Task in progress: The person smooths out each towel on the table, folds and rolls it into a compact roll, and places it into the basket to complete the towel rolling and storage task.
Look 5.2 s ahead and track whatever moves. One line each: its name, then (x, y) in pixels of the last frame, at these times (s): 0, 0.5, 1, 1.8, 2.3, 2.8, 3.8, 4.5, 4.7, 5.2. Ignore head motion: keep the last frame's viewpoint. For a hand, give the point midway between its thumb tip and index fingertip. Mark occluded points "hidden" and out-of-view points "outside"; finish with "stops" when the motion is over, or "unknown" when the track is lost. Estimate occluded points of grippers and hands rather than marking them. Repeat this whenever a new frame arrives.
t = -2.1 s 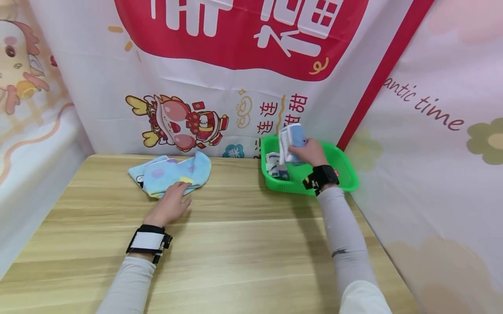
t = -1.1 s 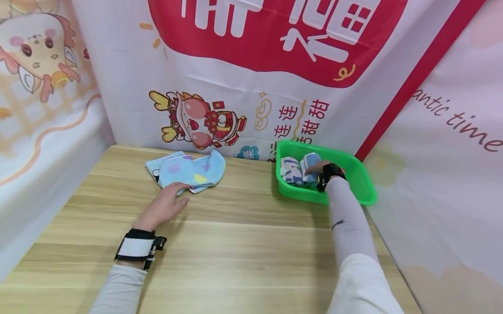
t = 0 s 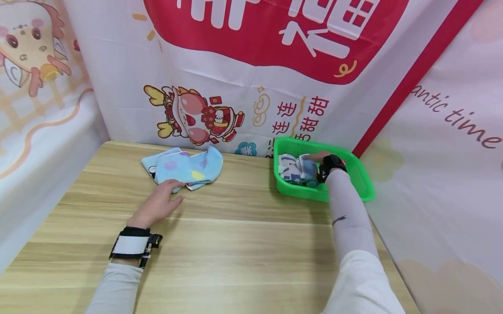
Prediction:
light blue polka-dot towel with rainbow-striped back: (184, 167) (184, 167) (185, 167) (192, 172) (194, 177) (223, 182) (228, 217) (239, 216) (240, 217) (243, 221)
left hand: (180, 190) (176, 192) (173, 180) (182, 173) (191, 181) (218, 180) (216, 199) (234, 203) (231, 208) (239, 207)
right hand: (305, 157) (275, 141) (235, 153) (236, 177) (241, 181) (248, 171) (236, 202) (269, 193) (271, 191) (274, 192)

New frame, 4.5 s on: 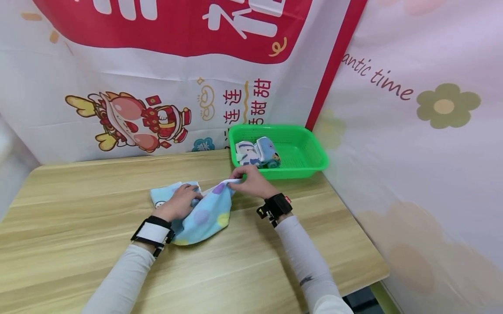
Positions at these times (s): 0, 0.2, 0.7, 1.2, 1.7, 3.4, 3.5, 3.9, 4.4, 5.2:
light blue polka-dot towel with rainbow-striped back: (199, 214) (200, 215) (204, 218) (201, 216) (186, 186) (182, 224) (182, 224) (182, 224) (184, 228) (184, 228)
left hand: (194, 202) (191, 207) (199, 205) (179, 195) (123, 184) (120, 226) unknown
right hand: (224, 185) (227, 182) (230, 182) (231, 179) (238, 167) (252, 216) (243, 213) (227, 208) (233, 197) (236, 192)

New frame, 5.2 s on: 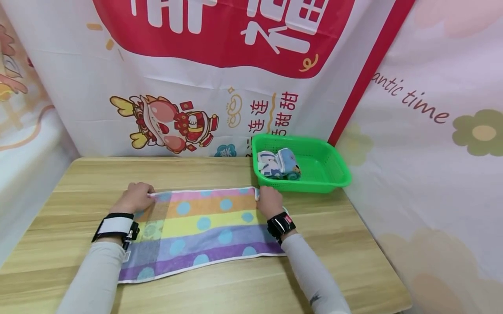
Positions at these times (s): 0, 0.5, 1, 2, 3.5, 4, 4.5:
light blue polka-dot towel with rainbow-striped back: (204, 229) (206, 227) (210, 209) (206, 225) (205, 232) (208, 231) (217, 226)
left hand: (152, 198) (145, 194) (142, 182) (129, 228) (129, 253) (144, 236) (156, 225)
right hand: (256, 199) (274, 188) (284, 181) (271, 224) (270, 243) (256, 225) (263, 219)

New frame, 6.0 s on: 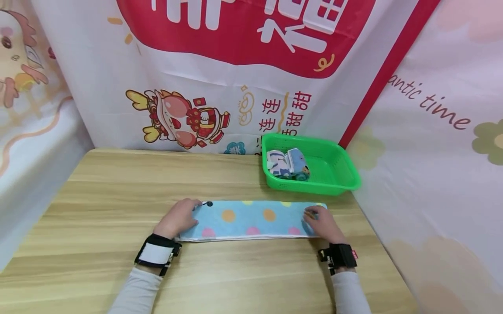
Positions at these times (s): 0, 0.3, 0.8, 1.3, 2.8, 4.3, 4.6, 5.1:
light blue polka-dot towel with rainbow-striped back: (251, 220) (253, 220) (252, 220) (254, 218) (244, 217) (229, 216) stops
left hand: (195, 212) (194, 214) (194, 213) (198, 214) (207, 212) (207, 201) (201, 197) (200, 203)
right hand: (302, 212) (321, 213) (320, 220) (323, 212) (261, 192) (207, 204) (237, 202) (247, 214)

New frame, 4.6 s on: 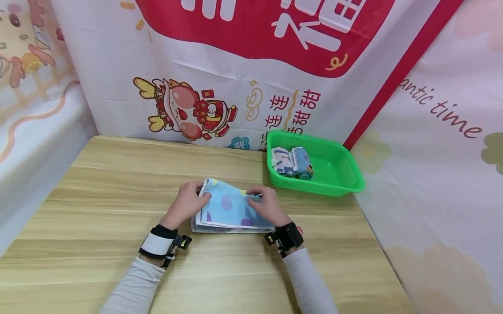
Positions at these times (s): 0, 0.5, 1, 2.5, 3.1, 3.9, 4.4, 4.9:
light blue polka-dot towel with rainbow-striped back: (232, 208) (232, 212) (231, 202) (224, 198) (223, 197) (224, 194) stops
left hand: (206, 191) (205, 196) (220, 209) (219, 225) (213, 220) (217, 216) (217, 207) (222, 206)
right hand: (241, 198) (251, 210) (249, 210) (227, 227) (227, 216) (224, 215) (228, 207) (227, 208)

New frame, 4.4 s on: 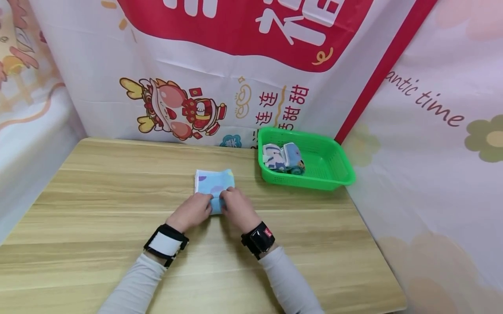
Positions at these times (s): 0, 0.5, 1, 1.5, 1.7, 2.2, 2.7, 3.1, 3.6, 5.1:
light blue polka-dot towel with rainbow-striped back: (215, 191) (215, 189) (212, 195) (212, 192) (214, 198) (211, 201) (211, 203) (213, 211) (209, 207) (314, 144)
left hand: (208, 205) (212, 204) (212, 204) (209, 202) (208, 208) (208, 198) (206, 205) (204, 207) (203, 206) (190, 190)
right hand: (219, 205) (219, 206) (217, 205) (214, 202) (212, 206) (217, 205) (211, 205) (209, 206) (209, 208) (313, 148)

